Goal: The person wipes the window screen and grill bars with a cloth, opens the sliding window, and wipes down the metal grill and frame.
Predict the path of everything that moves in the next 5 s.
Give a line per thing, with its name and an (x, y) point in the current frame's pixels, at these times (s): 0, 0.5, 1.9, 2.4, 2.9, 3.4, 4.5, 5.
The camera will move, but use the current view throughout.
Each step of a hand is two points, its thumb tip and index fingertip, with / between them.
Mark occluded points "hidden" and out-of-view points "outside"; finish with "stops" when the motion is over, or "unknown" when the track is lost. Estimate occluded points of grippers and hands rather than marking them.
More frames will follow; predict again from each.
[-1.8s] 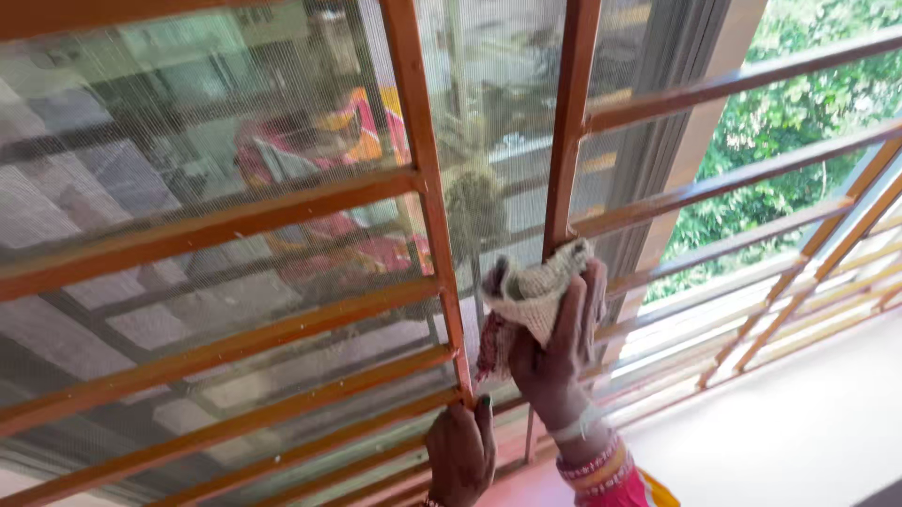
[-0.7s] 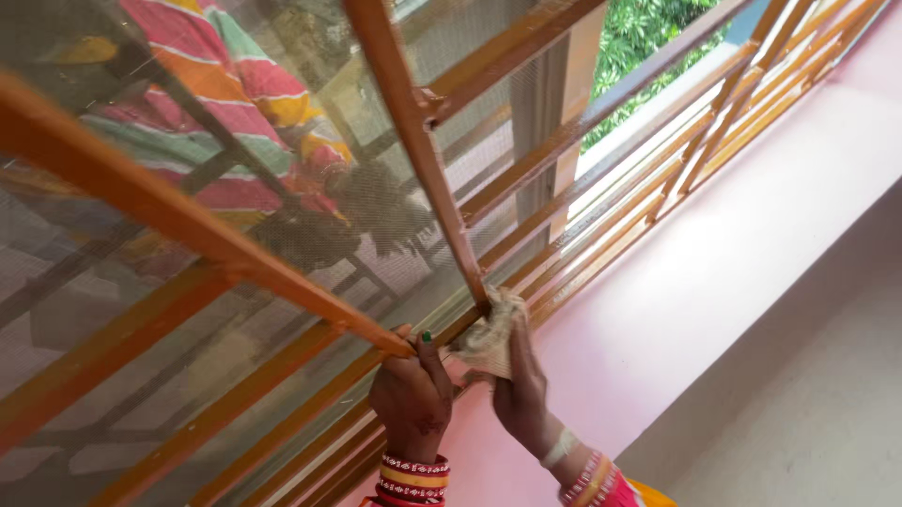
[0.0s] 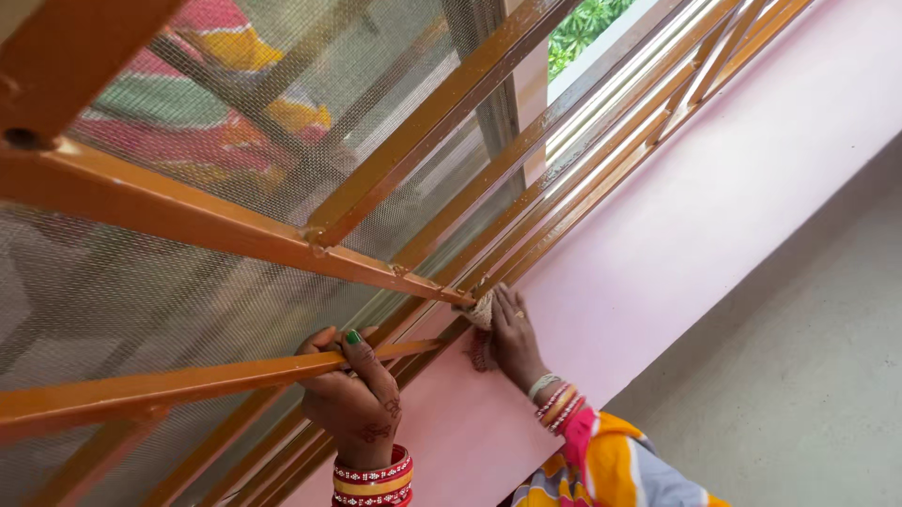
beige woven cloth: (481, 313) (537, 282) (553, 305) (566, 292) (630, 180) (624, 192) (513, 296) (605, 217)
left hand: (352, 331)/(327, 332) (344, 328)/(326, 331) (350, 335)/(330, 332) (311, 378)/(288, 378) (327, 340)/(309, 340) (457, 272)/(397, 312) (443, 319)/(441, 315) (438, 327)/(436, 319)
right hand: (495, 323)/(495, 290) (504, 301)/(492, 281) (529, 328)/(495, 300) (538, 314)/(509, 284) (643, 199)/(631, 160) (640, 196)/(617, 164) (490, 328)/(463, 308) (591, 238)/(560, 209)

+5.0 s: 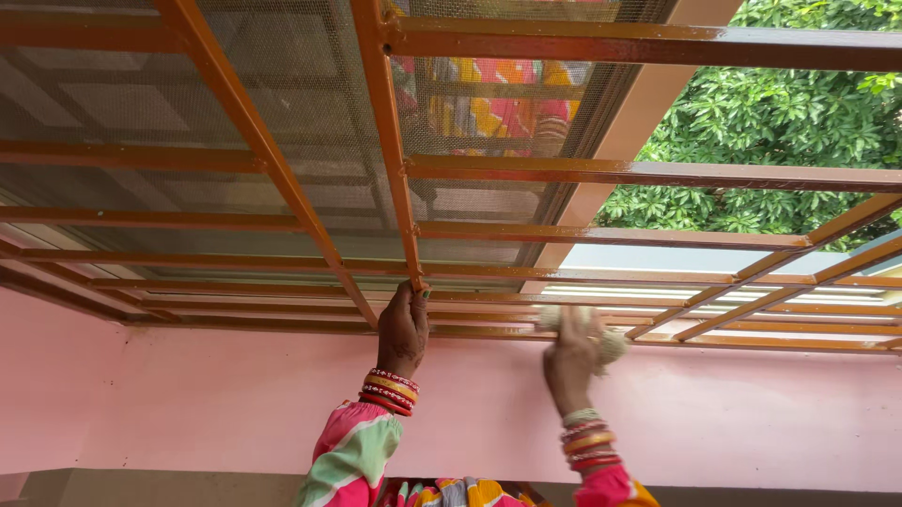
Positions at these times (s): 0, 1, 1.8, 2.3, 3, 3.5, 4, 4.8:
beige woven cloth: (586, 332) (567, 325) (611, 317) (462, 338) (589, 299) (556, 314) (630, 320) (639, 318)
left hand: (425, 290)/(425, 286) (417, 286)/(417, 283) (422, 287)/(425, 285) (428, 292)/(429, 287) (430, 293)/(429, 287) (430, 292)/(436, 289) (534, 349)/(503, 297) (527, 358)/(513, 293)
right hand: (565, 338)/(564, 300) (581, 333)/(584, 299) (619, 328)/(625, 303) (485, 350)/(469, 317) (580, 311)/(588, 281) (567, 319)/(567, 283) (640, 327)/(640, 294) (663, 324)/(659, 292)

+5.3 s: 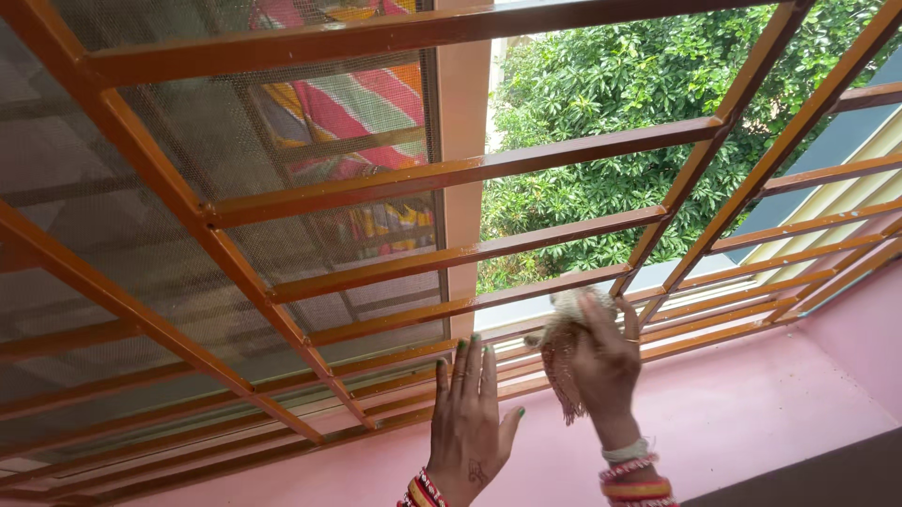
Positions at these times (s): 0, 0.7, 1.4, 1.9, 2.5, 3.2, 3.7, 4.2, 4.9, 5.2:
beige woven cloth: (571, 324) (493, 336) (396, 345) (403, 348) (382, 335) (330, 364) (464, 318) (484, 310) (590, 269) (534, 289)
left hand: (518, 409)/(479, 349) (469, 398)/(426, 342) (393, 404)/(355, 361) (372, 400)/(342, 354) (303, 360)/(263, 317) (307, 349)/(292, 316) (307, 346)/(304, 320) (323, 370)/(270, 353) (459, 327)/(434, 289) (457, 327)/(431, 293)
right hand: (589, 330)/(588, 300) (485, 351)/(478, 321) (381, 367)/(364, 344) (383, 363)/(365, 349) (406, 360)/(387, 348) (333, 342)/(323, 312) (467, 323)/(466, 290) (484, 312)/(486, 280) (588, 289)/(583, 246) (553, 296)/(546, 262)

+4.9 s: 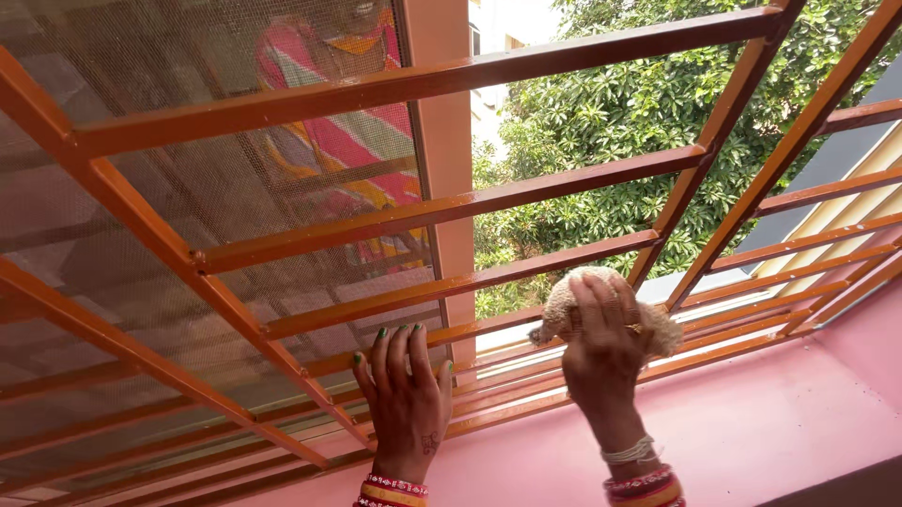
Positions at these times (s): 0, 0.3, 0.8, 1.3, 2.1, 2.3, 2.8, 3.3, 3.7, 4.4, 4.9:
beige woven cloth: (585, 303) (526, 327) (467, 354) (302, 379) (414, 342) (400, 343) (598, 268) (613, 276) (435, 321) (439, 240) (268, 272)
left hand: (449, 366)/(419, 328) (446, 366)/(417, 333) (447, 372)/(419, 335) (430, 376)/(415, 338) (328, 382)/(293, 344) (332, 378)/(298, 341) (322, 367)/(294, 336) (339, 376)/(307, 341) (249, 335)/(170, 301) (234, 306)/(221, 287) (258, 309)/(243, 291)
right hand: (584, 324)/(577, 279) (546, 333)/(537, 298) (495, 368)/(475, 334) (290, 355)/(259, 320) (413, 345)/(386, 308) (394, 350)/(376, 315) (588, 273)/(596, 241) (622, 293)/(613, 265) (437, 324)/(433, 279) (417, 256)/(426, 189) (304, 290)/(262, 240)

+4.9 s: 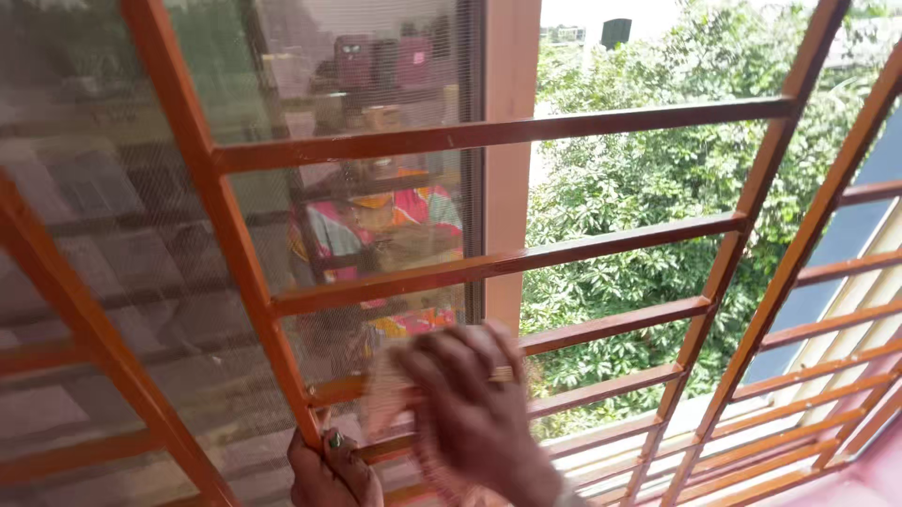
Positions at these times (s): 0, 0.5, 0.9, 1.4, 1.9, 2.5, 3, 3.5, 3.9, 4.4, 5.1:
beige woven cloth: (402, 383) (545, 340) (664, 357) (459, 354) (496, 375) (344, 391) (300, 452) (369, 458) (411, 422) (549, 384) (711, 347)
left hand: (328, 437)/(314, 420) (319, 435)/(308, 427) (331, 437)/(316, 425) (361, 431)/(341, 406) (359, 443)/(335, 422) (342, 467)/(346, 428) outside/(333, 467) (365, 496)/(390, 465) (363, 505)/(385, 475) (389, 500)/(373, 479) (585, 438)/(524, 411)
right hand: (419, 401)/(408, 357) (553, 343)/(562, 315) (660, 379)/(673, 357) (456, 393)/(466, 362) (499, 387)/(499, 364) (362, 466)/(334, 439) (286, 503)/(242, 478) outside/(294, 476) outside/(335, 458) (550, 424)/(536, 380) (717, 363)/(732, 333)

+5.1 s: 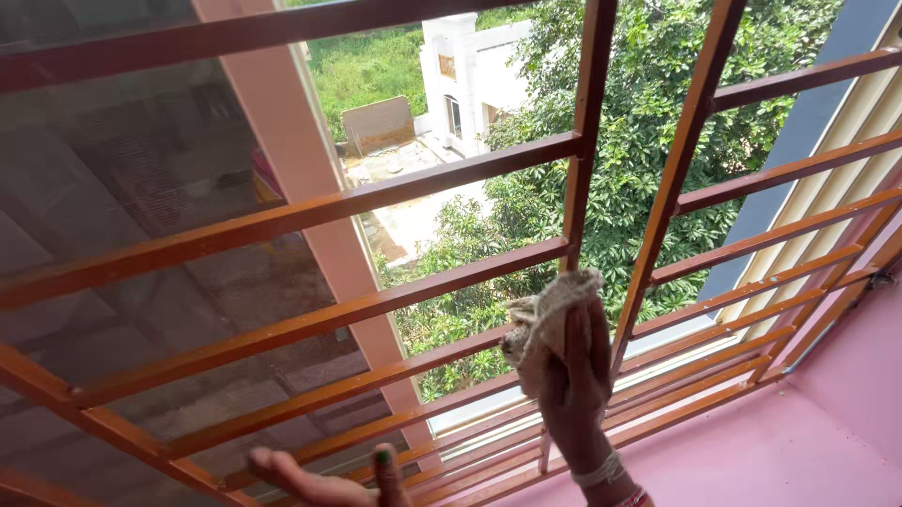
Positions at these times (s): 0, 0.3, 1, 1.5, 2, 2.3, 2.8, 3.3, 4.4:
beige woven cloth: (550, 321) (539, 345) (530, 388) (562, 388) (548, 433) (590, 490) (632, 483) (635, 437) (705, 416)
left hand: (382, 436)/(301, 417) (524, 379)/(488, 335) (527, 364)/(487, 323) (530, 350)/(496, 308) (522, 357)/(498, 314) (574, 483)/(559, 432) (623, 495)/(608, 458) (625, 452)/(612, 417) (686, 432)/(677, 391)
right hand: (557, 339)/(573, 305) (544, 357)/(564, 322) (535, 397)/(551, 362) (564, 420)/(567, 384) (568, 472)/(564, 425) (595, 489)/(602, 464) (649, 501)/(651, 459) (644, 433)/(626, 413) (714, 407)/(698, 387)

